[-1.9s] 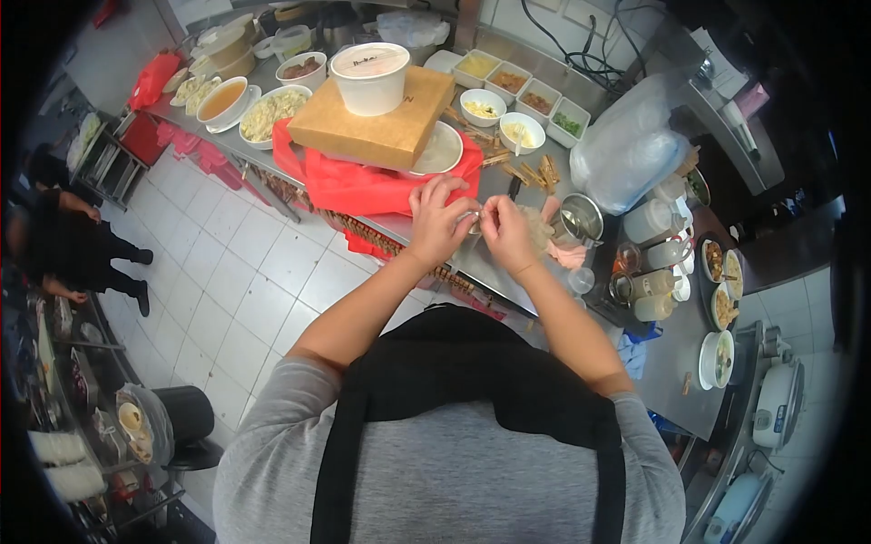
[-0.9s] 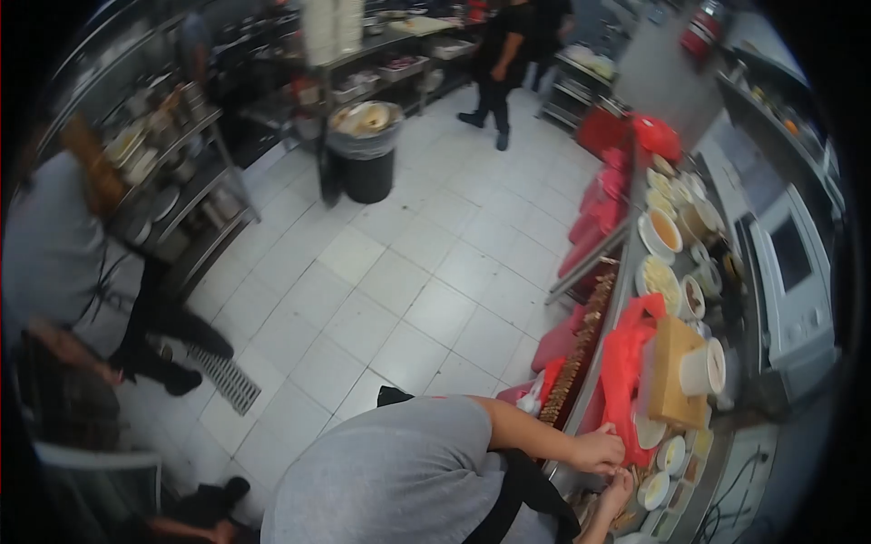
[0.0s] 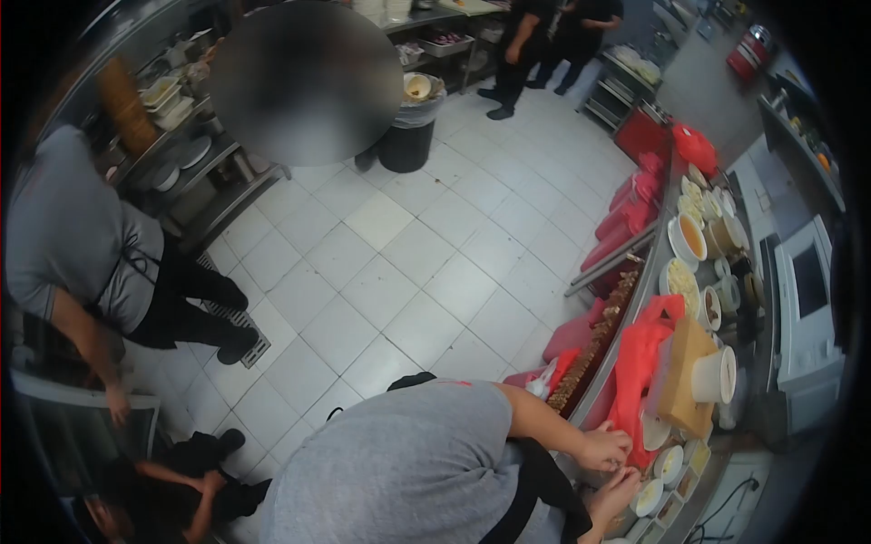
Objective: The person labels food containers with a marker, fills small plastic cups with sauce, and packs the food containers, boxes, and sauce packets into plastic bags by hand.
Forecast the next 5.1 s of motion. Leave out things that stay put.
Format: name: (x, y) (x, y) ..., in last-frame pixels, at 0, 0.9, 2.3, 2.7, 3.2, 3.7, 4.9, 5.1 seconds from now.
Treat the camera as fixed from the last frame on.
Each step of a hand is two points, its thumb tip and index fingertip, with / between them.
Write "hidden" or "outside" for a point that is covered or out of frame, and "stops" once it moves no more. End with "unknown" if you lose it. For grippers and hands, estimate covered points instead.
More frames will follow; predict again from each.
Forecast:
red plastic bag: (634, 374) (622, 397) (634, 360) (616, 380) (597, 369) (604, 366) (624, 364) (638, 346)
small clear sauce packet: hidden (610, 454) (645, 377) (640, 382) (640, 382) (640, 382) hidden hidden
left hand: (606, 470)/(613, 467) (619, 391)/(644, 393) (632, 369)/(643, 378) (636, 358)/(668, 332) (645, 339)/(635, 336) (643, 322)/(640, 322) (662, 318)/(666, 324) (676, 296)/(685, 298)
right hand: (622, 465)/(625, 471) (605, 475)/(628, 452) (634, 388)/(651, 384) (661, 438)/(663, 432) (729, 408)/(731, 409) (729, 470)/(736, 469) (761, 281)/(756, 277) unknown

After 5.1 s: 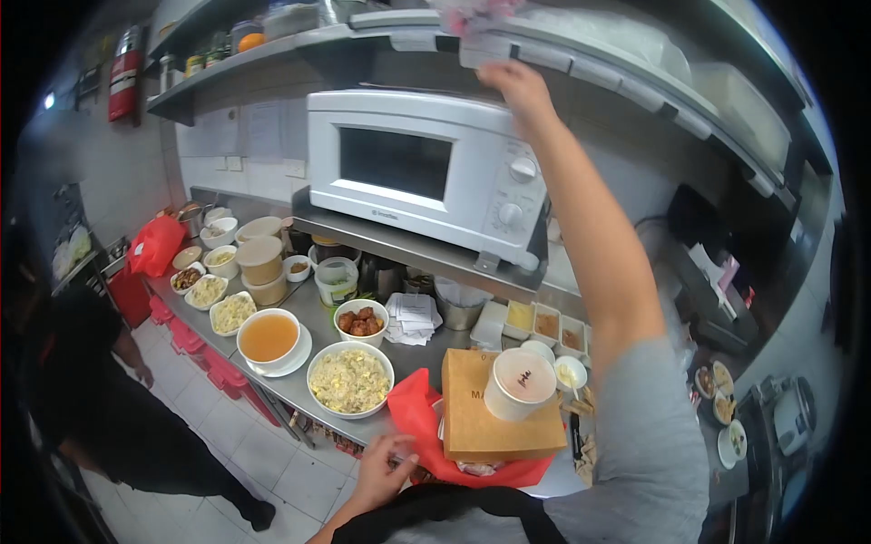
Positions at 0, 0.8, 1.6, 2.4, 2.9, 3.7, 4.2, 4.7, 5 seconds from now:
red plastic bag: (433, 449) (503, 455) (503, 455) (503, 455) (503, 455) (477, 467) (464, 466) (463, 451) (448, 427)
white paper receipt: (485, 52) (644, 494) (679, 477) (682, 477) (609, 421) (591, 407) stops
left hand: (415, 459)/(412, 441) (590, 484)/(594, 488) (646, 488)/(641, 476) (652, 483)/(651, 470) (556, 393)/(558, 348) (421, 401)/(393, 391) (446, 390)/(452, 388) (464, 325)/(475, 329) (487, 308)/(496, 308)
right hand: (479, 71)/(479, 63) (728, 416)/(724, 417) (685, 470)/(683, 470) (664, 467)/(668, 453) (565, 388)/(573, 345) (715, 272)/(707, 257) (565, 419)/(567, 427) (575, 446)/(582, 429) (522, 468)/(531, 451)

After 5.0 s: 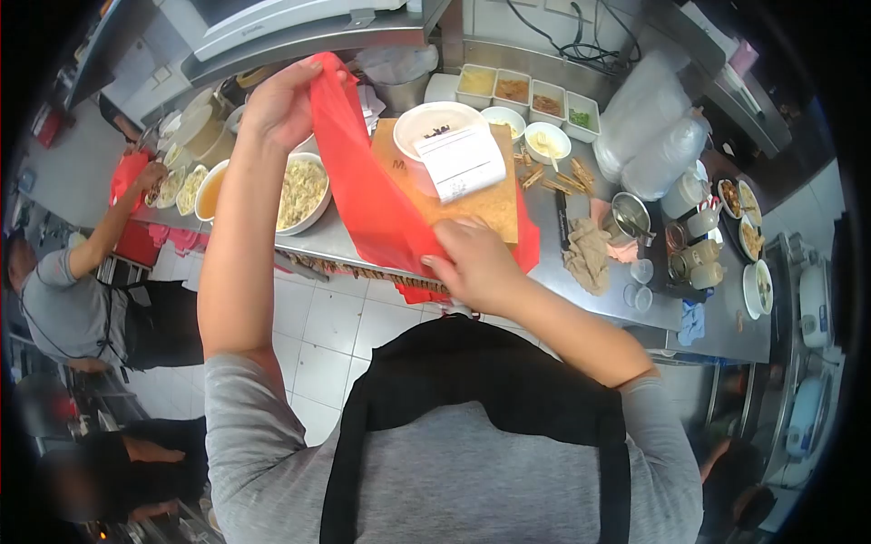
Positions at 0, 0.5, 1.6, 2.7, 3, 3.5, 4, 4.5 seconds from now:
red plastic bag: (388, 218) (438, 206) (451, 217) (451, 206) (455, 205) (447, 212) stops
left hand: (315, 63)/(332, 59) (324, 61)/(334, 57) (381, 177)/(384, 175) (368, 100)/(365, 90) (341, 144)/(324, 106) (299, 169)/(306, 76) (241, 67)/(262, 15) outside
right hand: (433, 257)/(443, 234) (566, 216)/(560, 191) (509, 162)/(512, 151) (556, 71)/(556, 65) (604, 41)/(596, 32) (632, 51)/outside (577, 74)/(607, 11) outside

